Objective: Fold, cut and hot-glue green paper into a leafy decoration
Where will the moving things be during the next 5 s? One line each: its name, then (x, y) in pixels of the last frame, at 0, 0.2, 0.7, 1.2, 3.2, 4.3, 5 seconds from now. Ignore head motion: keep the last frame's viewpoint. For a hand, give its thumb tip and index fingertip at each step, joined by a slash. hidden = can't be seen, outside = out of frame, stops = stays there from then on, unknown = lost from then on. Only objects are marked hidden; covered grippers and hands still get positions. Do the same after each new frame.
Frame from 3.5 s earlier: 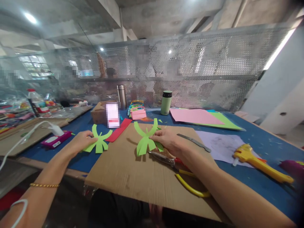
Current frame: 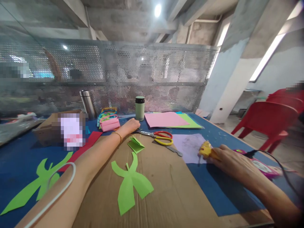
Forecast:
green leaf-shaped paper cutout: (130, 177) (130, 177) (130, 177) (130, 177) (130, 177) (130, 177) (131, 171)
yellow hot glue gun: hidden (213, 146) (171, 125) (170, 131) (175, 139) (165, 142) (157, 147)

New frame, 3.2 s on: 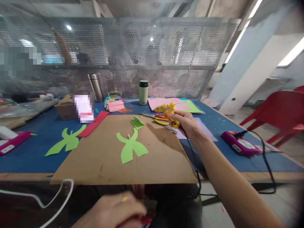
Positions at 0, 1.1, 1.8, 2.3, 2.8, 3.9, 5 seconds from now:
green leaf-shaped paper cutout: (131, 144) (131, 144) (133, 140) (132, 144) (132, 146) (132, 145) (136, 138)
yellow hot glue gun: (168, 111) (163, 112) (158, 115) (150, 112) (163, 107) (152, 117) (147, 128)
folded green paper piece: (137, 123) (137, 123) (137, 123) (137, 123) (140, 123) (97, 122) (97, 122)
right hand: (169, 116)/(172, 120) (163, 117)/(166, 122) (159, 117)/(157, 126) (151, 113)/(150, 123) (162, 108)/(164, 120) (151, 118)/(151, 128) (147, 131)/(149, 138)

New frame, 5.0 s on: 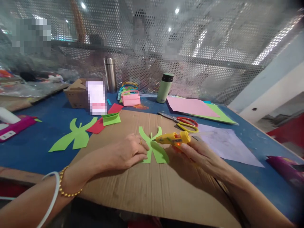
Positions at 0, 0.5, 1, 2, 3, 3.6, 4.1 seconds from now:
left hand: (149, 156)/(148, 164) (147, 152)/(146, 158) (147, 154)/(147, 158) (146, 154)/(147, 158) (148, 153)/(150, 157) (143, 131)/(140, 132) (138, 126)/(134, 128)

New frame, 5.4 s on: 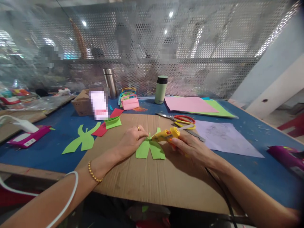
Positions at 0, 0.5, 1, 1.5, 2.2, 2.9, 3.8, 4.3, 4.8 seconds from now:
left hand: (146, 137)/(150, 139) (147, 138)/(149, 141) (147, 138)/(148, 141) (146, 138)/(148, 141) (143, 139)/(144, 132) (147, 140)/(146, 135) (145, 140)/(145, 134) (147, 145)/(144, 152) (148, 145)/(144, 151)

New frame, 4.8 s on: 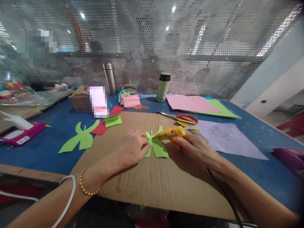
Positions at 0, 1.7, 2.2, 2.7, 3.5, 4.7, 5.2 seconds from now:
yellow hot glue gun: hidden (171, 133) (175, 130) (180, 131) (195, 123) (169, 135) (170, 135)

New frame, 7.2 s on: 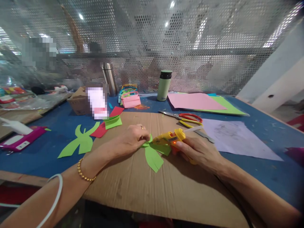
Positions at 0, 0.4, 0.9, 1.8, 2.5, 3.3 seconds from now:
left hand: (147, 138)/(149, 145) (146, 140)/(148, 147) (147, 141)/(146, 148) (147, 138)/(149, 147) (142, 146)/(145, 143) (144, 145)/(147, 144)

